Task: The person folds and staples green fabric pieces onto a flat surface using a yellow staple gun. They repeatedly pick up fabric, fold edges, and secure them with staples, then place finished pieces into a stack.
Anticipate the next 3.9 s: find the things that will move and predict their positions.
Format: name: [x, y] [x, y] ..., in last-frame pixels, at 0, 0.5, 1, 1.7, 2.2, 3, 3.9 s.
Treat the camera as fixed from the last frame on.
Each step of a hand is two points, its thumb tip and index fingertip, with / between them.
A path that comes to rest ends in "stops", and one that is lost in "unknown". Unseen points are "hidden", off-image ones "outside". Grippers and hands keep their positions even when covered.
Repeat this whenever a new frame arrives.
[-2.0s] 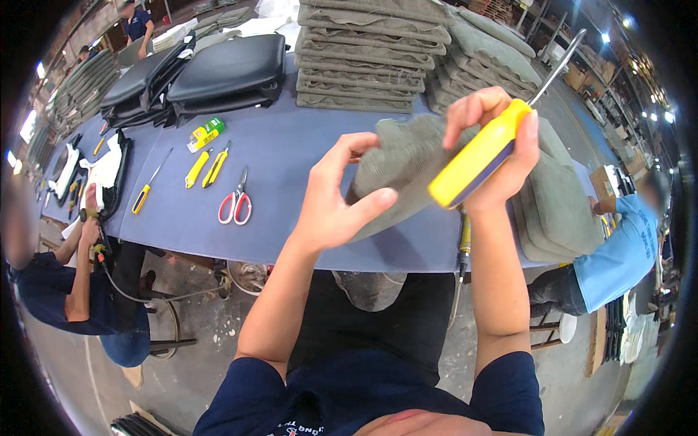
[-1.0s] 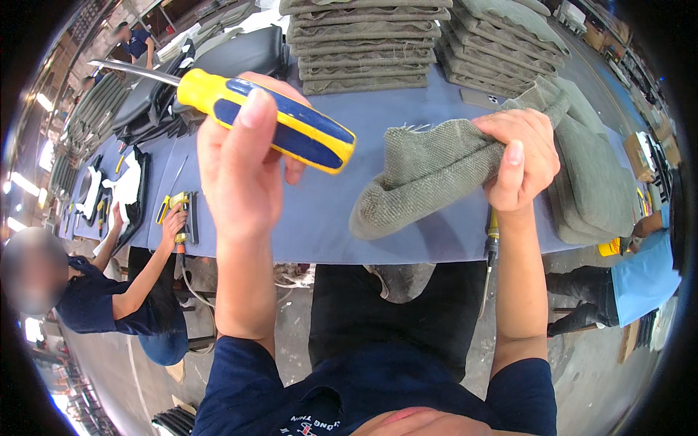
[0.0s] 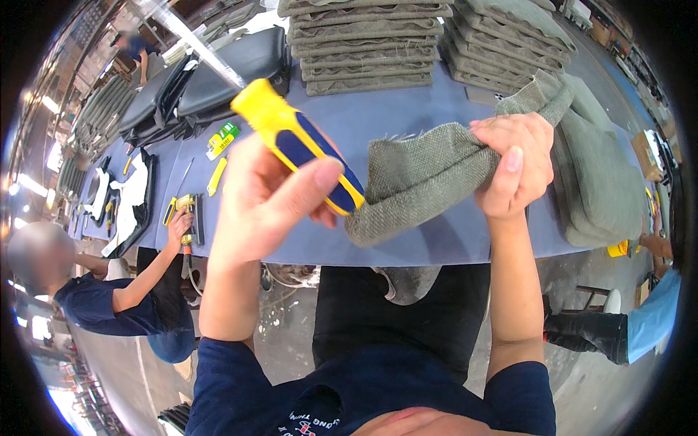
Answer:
yellow and blue screwdriver: [267, 111] [130, 92] [218, 77] [190, 30] [218, 32] [296, 52] [298, 160]
green fabric-covered cushion: [449, 169] [412, 150] [404, 147] [387, 152] [390, 150] [404, 154] [508, 222]
left hand: [303, 151]/[308, 139] [186, 85]/[208, 85] [266, 102]/[267, 113] [222, 34]/[227, 63] [239, 49]/[243, 79] [314, 9]/[295, 28] [308, 177]/[284, 180]
right hand: [501, 140]/[482, 129] [441, 74]/[438, 87] [423, 66]/[425, 77] [378, 42]/[390, 63] [378, 42]/[390, 61] [387, 43]/[393, 60] [589, 215]/[599, 171]

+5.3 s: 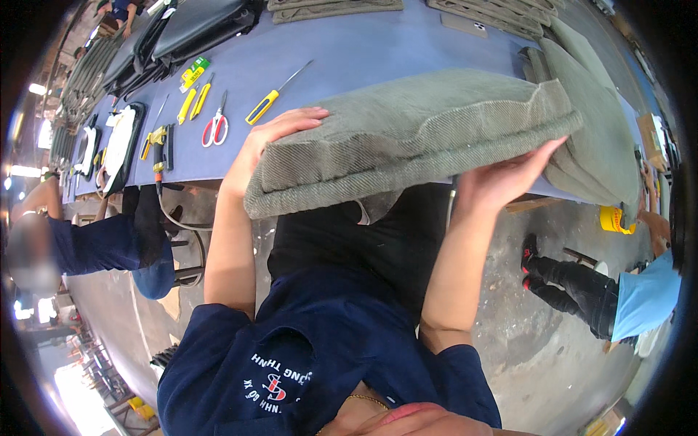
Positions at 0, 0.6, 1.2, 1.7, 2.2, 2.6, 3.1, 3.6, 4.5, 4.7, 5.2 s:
green fabric-covered cushion: [409, 136] [420, 141] [425, 150] [299, 130] [335, 115] [347, 114] [379, 123] [404, 131] [374, 68] [323, 45] [325, 36]
yellow pneumatic staple gun: [478, 159] [478, 159] [478, 159] [478, 159] [478, 159] [478, 159] [478, 159] [478, 159] [478, 159] [478, 159] [473, 114]
left hand: [307, 149]/[318, 125] [301, 156]/[310, 125] [335, 225]/[336, 181] [252, 148]/[221, 113] [226, 150]/[223, 136] [231, 150]/[219, 128] [230, 169]/[272, 120] [407, 161]/[471, 79] [391, 49]/outside outside outside
right hand: [560, 147]/[544, 108] [297, 214]/[376, 150] [481, 188]/[510, 153] [349, 130]/[259, 88] [467, 108]/[483, 69] [391, 138]/[472, 116] [323, 163]/[395, 120] [329, 166]/[387, 118] [315, 114]/[403, 68] [411, 114]/[434, 95] [464, 136]/[486, 114]

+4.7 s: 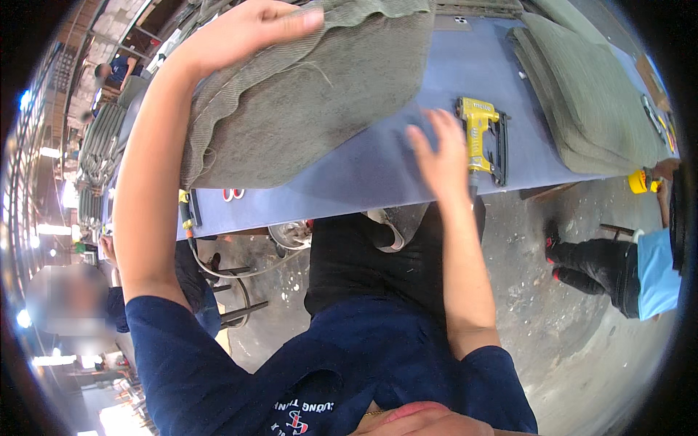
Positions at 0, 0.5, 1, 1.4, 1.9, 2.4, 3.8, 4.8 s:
green fabric-covered cushion: [305, 98] [303, 89] [277, 94] [274, 90] [277, 90] [282, 88] [288, 98] [277, 98]
yellow pneumatic staple gun: [480, 129] [474, 118] [340, 78] [359, 74] [357, 74] [351, 74] [329, 92] [322, 103]
left hand: [307, 25]/[303, 13] outside/[344, 19] [324, 1]/[346, 23] outside/[346, 21] outside/[350, 20] outside/[348, 21] [317, 13]/[338, 31] outside/[356, 9]
right hand: [413, 137]/[431, 112] [473, 144]/[490, 115] [337, 94]/[351, 74] [347, 94]/[359, 73] [347, 99]/[357, 79] [346, 98]/[352, 80] [331, 118]/[339, 99] [331, 132]/[334, 104]

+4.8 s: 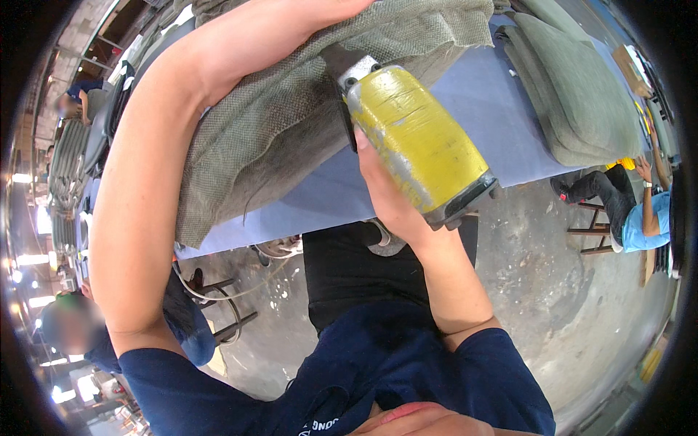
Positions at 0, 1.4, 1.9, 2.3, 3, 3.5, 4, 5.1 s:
green fabric-covered cushion: [300, 114] [404, 200] [415, 195] [397, 194] [345, 94] [347, 91] [351, 111] [362, 106]
yellow pneumatic staple gun: [410, 140] [547, 172] [547, 172] [547, 172] [547, 172] [486, 125] [553, 142] [518, 113]
left hand: outside/[399, 5] [463, 121]/[463, 108] [513, 126]/[508, 55] [477, 174]/[481, 68] outside outside/[428, 8] [482, 8]/[449, 42] [501, 15]/[468, 30]
right hand: [357, 153]/[363, 120] [300, 305]/[311, 220] [291, 286]/[309, 218] [290, 288]/[338, 193] [373, 162]/[385, 124] [475, 148]/[492, 123] [540, 132]/[518, 106] [458, 109]/[458, 95]

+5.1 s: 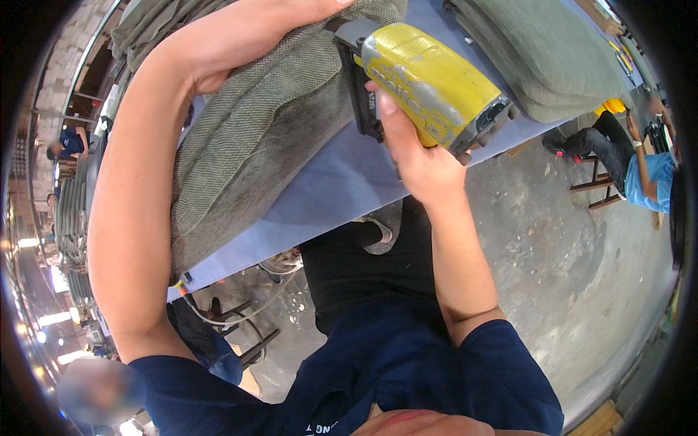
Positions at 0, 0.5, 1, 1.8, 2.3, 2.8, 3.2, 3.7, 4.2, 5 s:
green fabric-covered cushion: [273, 131] [269, 128] [261, 141] [246, 154] [258, 146] [254, 152] [256, 147] [334, 181] [353, 187] [256, 231]
yellow pneumatic staple gun: [420, 85] [412, 75] [408, 98] [386, 108] [390, 110] [380, 127] [379, 122] [458, 205] [474, 217] [459, 160]
left hand: outside/[368, 16] outside/[368, 5] outside/[376, 14] outside/[387, 21] outside/[383, 10] outside/[381, 15] outside/[370, 24] [397, 52]/[423, 59] [402, 80]/[420, 63] [180, 231]/[242, 194]
right hand: [378, 100]/[376, 85] [364, 96]/[371, 74] [364, 109]/[363, 95] [366, 114]/[363, 101] [345, 122]/[347, 103] [340, 137]/[335, 116] [342, 133]/[337, 117] [399, 209]/[399, 192] [413, 216]/[418, 200] [423, 167]/[417, 151]

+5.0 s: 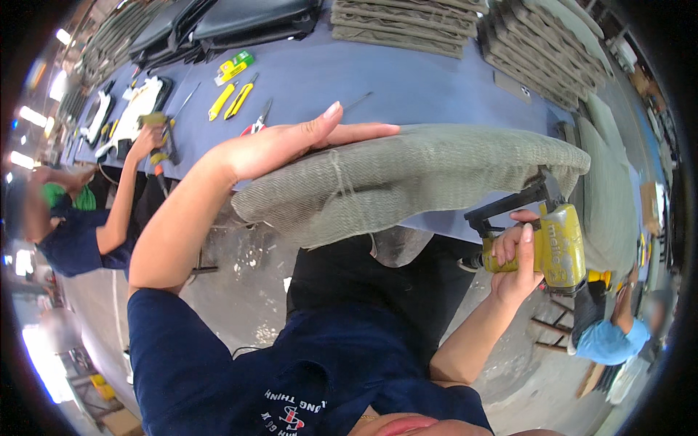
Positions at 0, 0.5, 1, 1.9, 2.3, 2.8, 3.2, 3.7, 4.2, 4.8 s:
green fabric-covered cushion: [409, 177] [444, 150] [425, 135] [430, 156] [392, 80] [378, 70] [374, 72] [390, 82] [400, 89] [397, 88]
yellow pneumatic staple gun: [543, 238] [540, 192] [451, 240] [459, 243] [437, 105] [442, 104] [438, 85] [454, 124] [450, 139] [455, 136]
left hand: [354, 113]/[398, 137] [386, 248]/[400, 153] [316, 231]/[340, 141] [448, 110]/[437, 102] [413, 22]/[405, 15] [388, 6]/[381, 39] [392, 14]/outside [386, 62]/[444, 16] [375, 70]/[446, 24] [379, 67]/[433, 18]
right hand: [526, 226]/[520, 213] [515, 177]/[511, 168] [420, 230]/[431, 208] [424, 225]/[430, 209] [398, 127]/[405, 113] [409, 113]/[415, 100] [404, 90]/[409, 81] [411, 124]/[418, 106] [409, 140]/[414, 121] [410, 138]/[417, 123]

